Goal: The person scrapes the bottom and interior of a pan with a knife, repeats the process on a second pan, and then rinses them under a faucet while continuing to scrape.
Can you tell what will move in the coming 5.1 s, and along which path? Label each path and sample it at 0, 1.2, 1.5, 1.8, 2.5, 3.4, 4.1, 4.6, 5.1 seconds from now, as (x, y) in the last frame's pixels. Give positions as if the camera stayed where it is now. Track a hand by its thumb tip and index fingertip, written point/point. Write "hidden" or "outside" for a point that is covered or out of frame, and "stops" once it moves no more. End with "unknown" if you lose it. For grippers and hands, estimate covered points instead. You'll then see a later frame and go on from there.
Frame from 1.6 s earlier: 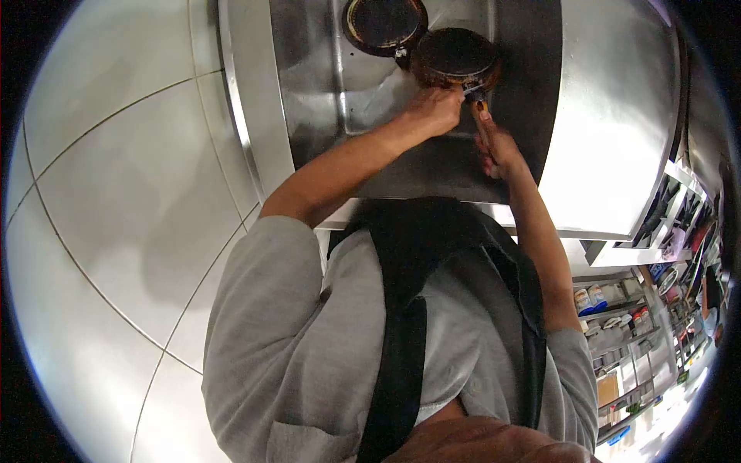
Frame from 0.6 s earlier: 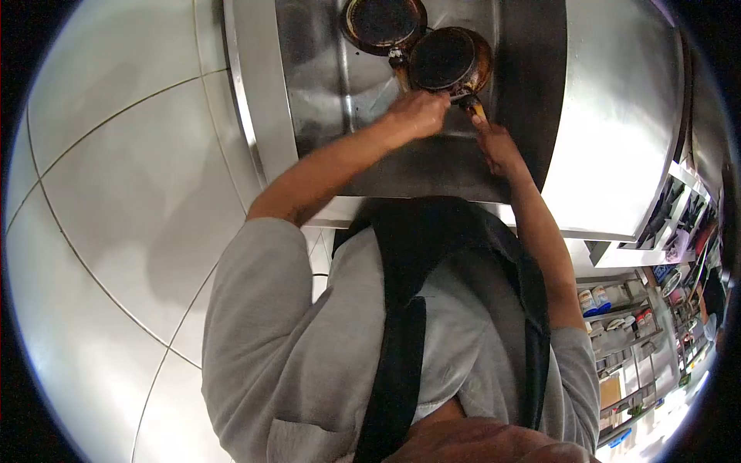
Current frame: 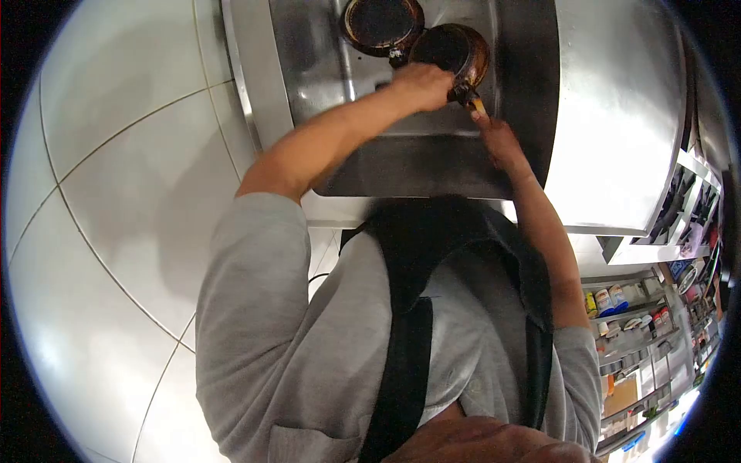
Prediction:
burnt frying pan with a cream handle: (452, 60) (468, 55) (478, 65) (477, 71) (477, 75) (462, 50) (480, 48) (475, 45) (473, 45)
small knife with a dark handle: (455, 78) hidden hidden hidden hidden (451, 78) (463, 82) (474, 84) (472, 81)
left hand: (439, 93)/(442, 89) (472, 83)/(458, 75) (476, 91)/(467, 80) (471, 100)/(465, 89) (474, 104)/(472, 92) (441, 83)/(435, 77) (445, 87)/(447, 83) (464, 88)/(461, 84) (462, 88)/(461, 82)
right hand: (474, 109)/(482, 130) (461, 116)/(463, 119) (476, 130)/(478, 132) (473, 137)/(475, 135) (471, 143)/(475, 139) (480, 130)/(487, 121) (481, 128)/(489, 124) (483, 131)/(491, 128) (477, 129)/(487, 125)

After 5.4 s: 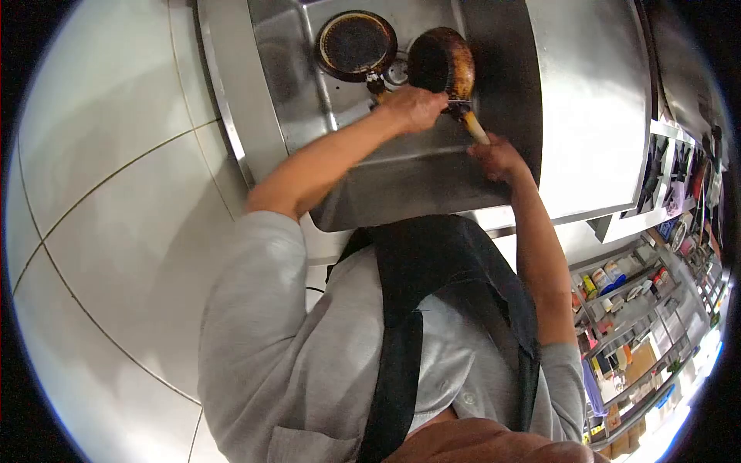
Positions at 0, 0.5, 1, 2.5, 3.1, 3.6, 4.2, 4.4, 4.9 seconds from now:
burnt frying pan with a cream handle: (442, 67) (430, 66) (427, 67) (450, 71) (438, 70) (438, 70) (436, 64) stops
small knife with a dark handle: (450, 102) (442, 104) (416, 101) outside outside outside (421, 106) (425, 103) (440, 110)
left hand: (442, 107)/(438, 104) (428, 115)/(428, 110) (411, 110)/(404, 112) outside outside outside (415, 106)/(409, 105) (421, 109)/(416, 110) (427, 120)/(425, 116)
right hand: (469, 148)/(475, 144) (462, 146)/(468, 140) (445, 131)/(451, 137) (444, 141)/(446, 148) (446, 133)/(456, 140) (449, 132)/(454, 141) (448, 121)/(449, 142) stops

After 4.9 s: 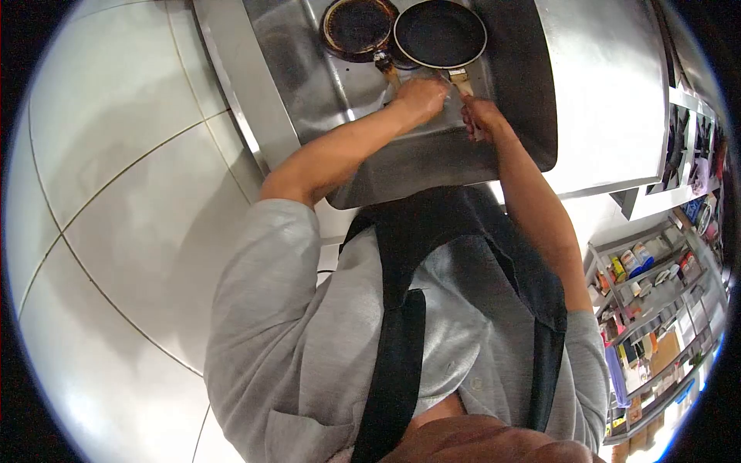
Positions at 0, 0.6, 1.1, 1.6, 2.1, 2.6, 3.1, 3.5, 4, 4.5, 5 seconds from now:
burnt frying pan with a cream handle: (441, 36) (442, 37) (447, 41) (438, 48) (425, 48) (420, 53) (421, 52) (413, 51) (402, 62) stops
small knife with a dark handle: (450, 82) (438, 68) (424, 54) (454, 82) (437, 83) (436, 85) (441, 92) (431, 80) (422, 88) stops
left hand: (437, 92)/(436, 89) (450, 97)/(450, 95) (415, 69)/(412, 68) (441, 94)/(440, 89) (428, 97)/(427, 91) (430, 102)/(427, 95) (435, 111)/(434, 101) (424, 101)/(424, 93) (416, 105)/(414, 103) (420, 108)/(418, 105) (411, 103)/(412, 103)
right hand: (459, 93)/(465, 114) (460, 94)/(465, 111) (470, 117)/(478, 116) (470, 127)/(475, 119) (470, 127)/(474, 118) (476, 133)/(479, 121) (471, 127)/(476, 114) (471, 125)/(475, 115) (459, 126)/(470, 114) (467, 123)/(469, 116) (456, 125)/(470, 118)

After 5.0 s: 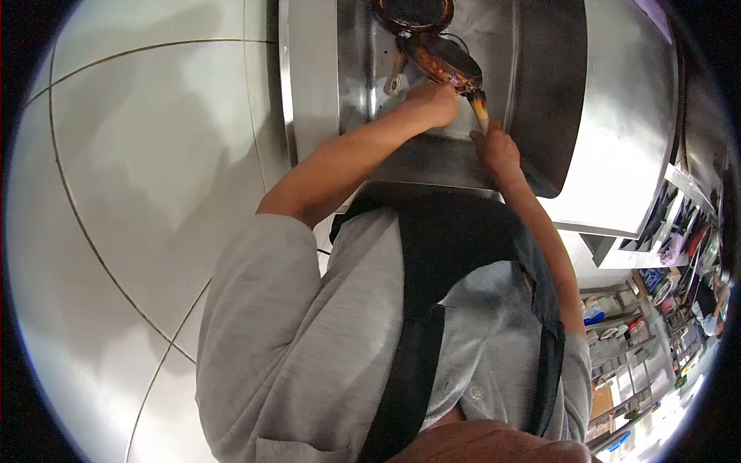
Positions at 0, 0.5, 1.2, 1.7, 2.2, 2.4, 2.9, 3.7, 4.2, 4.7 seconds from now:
burnt frying pan with a cream handle: (447, 64) (445, 64) (452, 57) (451, 57) (450, 66) (451, 65) (452, 64) (455, 62) (460, 58) (462, 58)
small knife with a dark handle: (459, 94) (456, 93) (460, 94) (465, 93) (453, 84) (455, 80) (463, 80) (467, 89) (469, 79) (471, 78)
left hand: (445, 101)/(444, 101) (444, 106)/(446, 99) (451, 109)/(450, 104) (457, 106)/(455, 101) (445, 95)/(441, 92) (444, 92)/(443, 87) (451, 91)/(451, 85) (454, 101)/(457, 94) (453, 94)/(457, 87) (454, 93)/(457, 85)
right hand: (478, 135)/(491, 133) (475, 134)/(486, 131) (472, 131)/(485, 130) (473, 121)/(488, 126) (475, 127)/(484, 132) (478, 125)/(486, 131) (479, 121)/(487, 128) (484, 120)/(491, 124) (484, 122)/(494, 123) (483, 114)/(481, 124)

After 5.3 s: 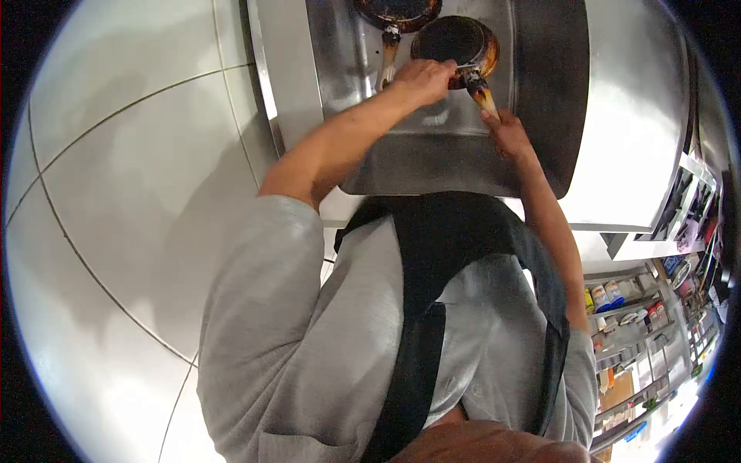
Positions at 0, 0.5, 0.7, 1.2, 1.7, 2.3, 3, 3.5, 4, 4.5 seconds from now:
small knife with a dark handle: (460, 67) (463, 85) (466, 73) (462, 75) (459, 77) (486, 78) (474, 76) (465, 76) (465, 72) (456, 68)
left hand: (449, 76)/(447, 74) (450, 92)/(448, 91) (455, 87)/(451, 87) (430, 105)/(425, 106) (452, 85)/(447, 86) (466, 95)/(465, 94) (457, 83)/(457, 79) (446, 84)/(447, 79) (446, 84)/(448, 79) (439, 87)/(442, 82)

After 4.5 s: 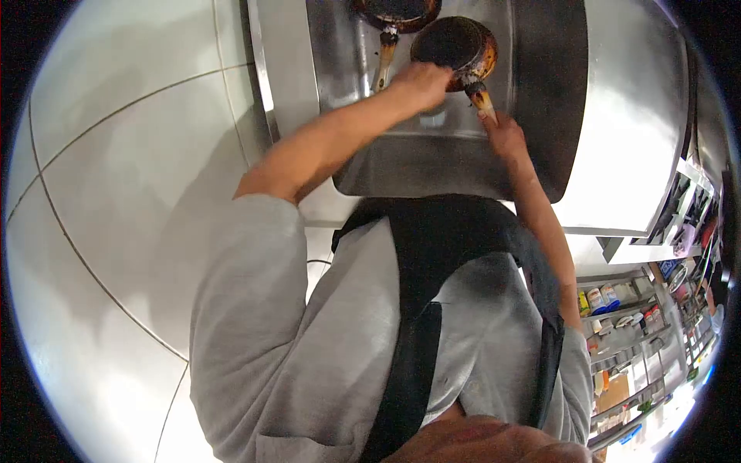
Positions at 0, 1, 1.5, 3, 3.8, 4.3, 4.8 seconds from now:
burnt frying pan with a cream handle: (456, 54) (455, 56) (470, 61) (456, 50) (463, 52) stops
small knife with a dark handle: (455, 72) (463, 72) (457, 82) hidden (462, 79) (460, 78) (466, 91)
left hand: (438, 90)/(441, 85) (455, 82)/(450, 81) (445, 83)/(440, 81) (446, 90)/(447, 87) (450, 86)/(447, 82) (448, 82)/(445, 80) (455, 93)/(452, 93)
right hand: (479, 115)/(492, 123) (479, 120)/(483, 128) (485, 134)/(494, 128) (485, 137)/(491, 125) (478, 132)/(487, 126) stops

